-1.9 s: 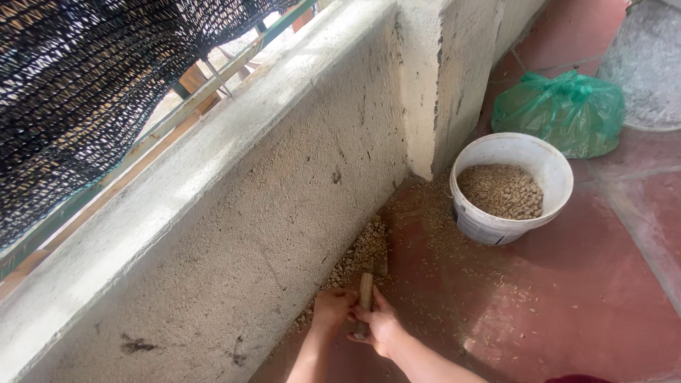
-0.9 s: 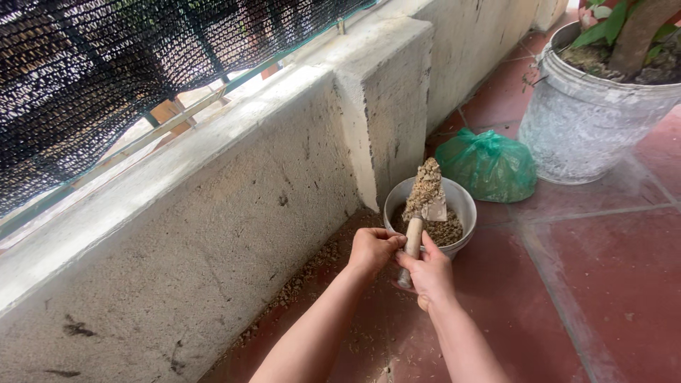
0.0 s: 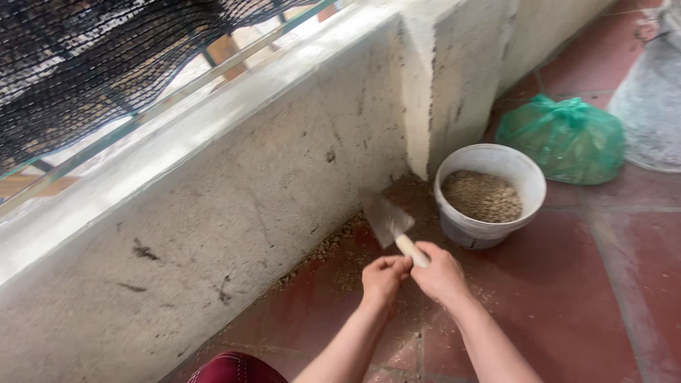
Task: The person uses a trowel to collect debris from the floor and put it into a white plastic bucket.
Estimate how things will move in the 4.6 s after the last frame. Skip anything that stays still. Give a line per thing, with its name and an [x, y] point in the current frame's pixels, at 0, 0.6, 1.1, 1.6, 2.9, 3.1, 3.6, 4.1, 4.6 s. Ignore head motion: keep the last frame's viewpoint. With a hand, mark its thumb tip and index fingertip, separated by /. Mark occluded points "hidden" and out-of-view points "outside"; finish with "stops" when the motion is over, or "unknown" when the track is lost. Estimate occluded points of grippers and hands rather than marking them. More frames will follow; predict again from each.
metal trowel with wooden handle: [398, 233] [344, 282] [372, 258] [384, 250] [500, 198] [523, 190] [496, 210] [512, 211] [511, 218]
left hand: [408, 260]/[406, 262] [359, 291]/[360, 296] [379, 276]/[379, 280] [387, 271]/[387, 270] [483, 216]/[491, 197] [504, 211]/[509, 188] [478, 238]/[488, 207] [498, 247]/[503, 214] [506, 255]/[512, 215]
right hand: [415, 266]/[415, 243] [363, 300]/[359, 288] [383, 283]/[388, 273] [392, 283]/[399, 262] [492, 190]/[500, 185] [511, 175]/[524, 180] [490, 202]/[506, 194] [505, 208]/[513, 200] [520, 230]/[531, 215]

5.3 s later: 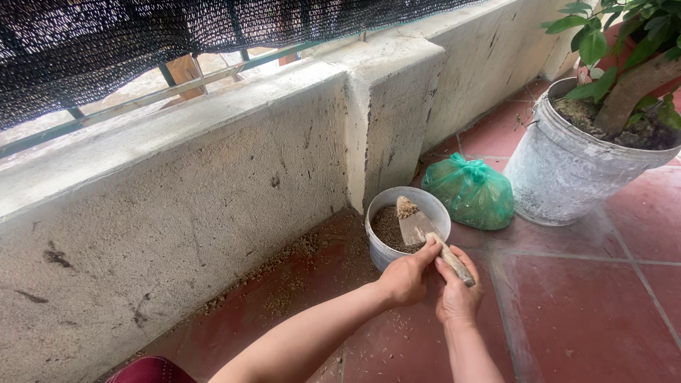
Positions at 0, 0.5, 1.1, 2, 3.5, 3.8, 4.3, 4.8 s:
metal trowel with wooden handle: [425, 234] [360, 244] [328, 279] [398, 214] [408, 239] [411, 238] [389, 223] [332, 268]
left hand: [428, 275]/[439, 241] [361, 288]/[368, 250] [321, 313]/[324, 280] [387, 249]/[396, 209] [404, 268]/[412, 243] [406, 272]/[416, 244] [383, 266]/[395, 234] [329, 306]/[337, 278]
right hand: [440, 260]/[452, 247] [375, 268]/[383, 254] [330, 299]/[332, 280] [394, 212]/[405, 205] [419, 260]/[415, 261] [422, 265]/[416, 263] [405, 259]/[399, 251] [347, 295]/[345, 288]

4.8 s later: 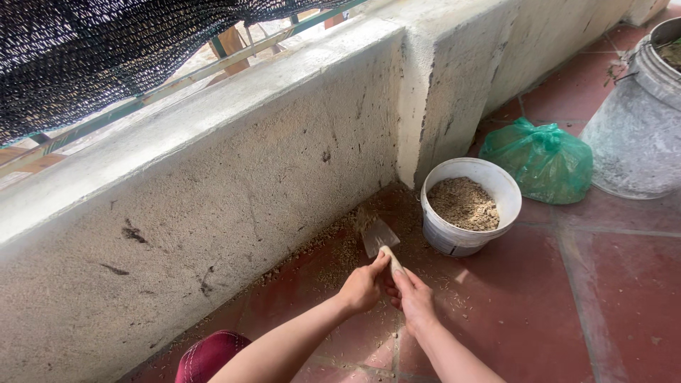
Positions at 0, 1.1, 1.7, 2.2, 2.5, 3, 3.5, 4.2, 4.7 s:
metal trowel with wooden handle: [382, 245] [424, 181] [479, 211] [466, 210] [460, 203] [468, 210] [431, 192] [380, 262] [383, 252]
left hand: [381, 284]/[388, 255] [410, 225]/[421, 182] [448, 226]/[483, 208] [437, 227]/[463, 206] [437, 230]/[464, 207] [445, 248]/[476, 218] [416, 242]/[438, 207] [363, 300]/[378, 267] [367, 286]/[377, 252]
right hand: [397, 272]/[394, 265] [430, 193]/[429, 188] [498, 204]/[486, 215] [468, 216]/[468, 214] [470, 221]/[470, 216] [482, 239]/[481, 231] [452, 233]/[450, 221] [384, 282]/[386, 270] [380, 265]/[384, 256]

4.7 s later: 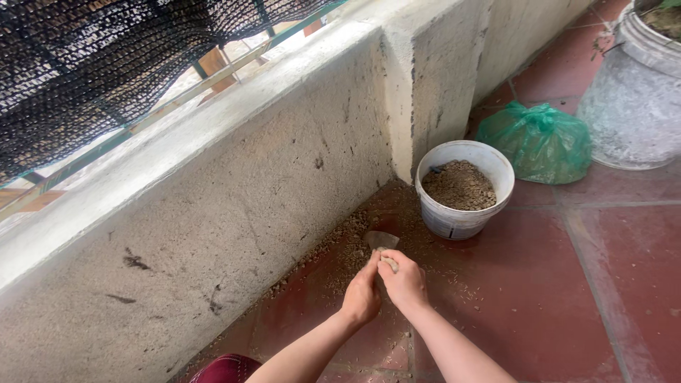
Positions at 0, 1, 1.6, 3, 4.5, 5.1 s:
metal trowel with wooden handle: [382, 248] [475, 195] [465, 193] [463, 217] [378, 256] [368, 251]
left hand: [370, 283]/[377, 249] [457, 228]/[472, 185] [445, 226]/[457, 189] [454, 255]/[473, 219] [369, 302]/[378, 266] [370, 296]/[371, 262]
right hand: [380, 261]/[383, 252] [481, 187]/[486, 186] [469, 192]/[465, 196] [485, 233]/[482, 229] [388, 282]/[388, 267] [381, 283]/[379, 262]

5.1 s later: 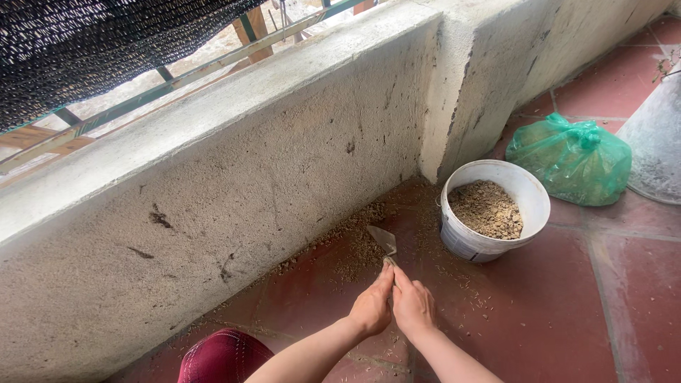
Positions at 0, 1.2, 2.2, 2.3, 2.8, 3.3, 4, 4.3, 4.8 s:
metal trowel with wooden handle: [387, 252] [502, 215] [497, 231] [494, 233] [494, 237] [497, 221] [400, 247] [396, 262] [389, 257]
left hand: [383, 298]/[389, 264] [466, 235]/[498, 206] [476, 260]/[502, 232] [476, 261]/[501, 233] [479, 275]/[502, 242] [489, 279]/[508, 235] [407, 284]/[411, 251] [383, 298]/[395, 267] [382, 299]/[387, 270]
right hand: [396, 287]/[396, 265] [496, 199]/[495, 203] [507, 245]/[509, 240] [506, 246]/[508, 241] [506, 263]/[507, 255] [515, 263]/[513, 251] [417, 275]/[416, 263] [402, 288]/[404, 271] [396, 292]/[393, 274]

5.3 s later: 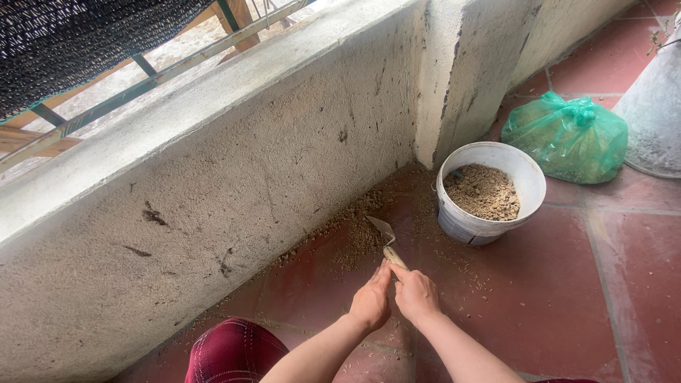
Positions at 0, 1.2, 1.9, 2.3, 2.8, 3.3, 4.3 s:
metal trowel with wooden handle: [387, 244] [514, 205] [501, 209] [497, 212] [498, 212] [492, 206] [393, 245]
left hand: [382, 296]/[386, 261] [479, 232]/[512, 195] [483, 242]/[506, 212] [478, 242]/[502, 214] [474, 250]/[502, 219] [470, 261]/[497, 222] [380, 284]/[396, 254]
right hand: [398, 284]/[391, 263] [518, 196]/[518, 199] [513, 224]/[511, 220] [507, 228]/[505, 224] [508, 237]/[506, 228] [502, 245]/[500, 234] [408, 271]/[404, 261]

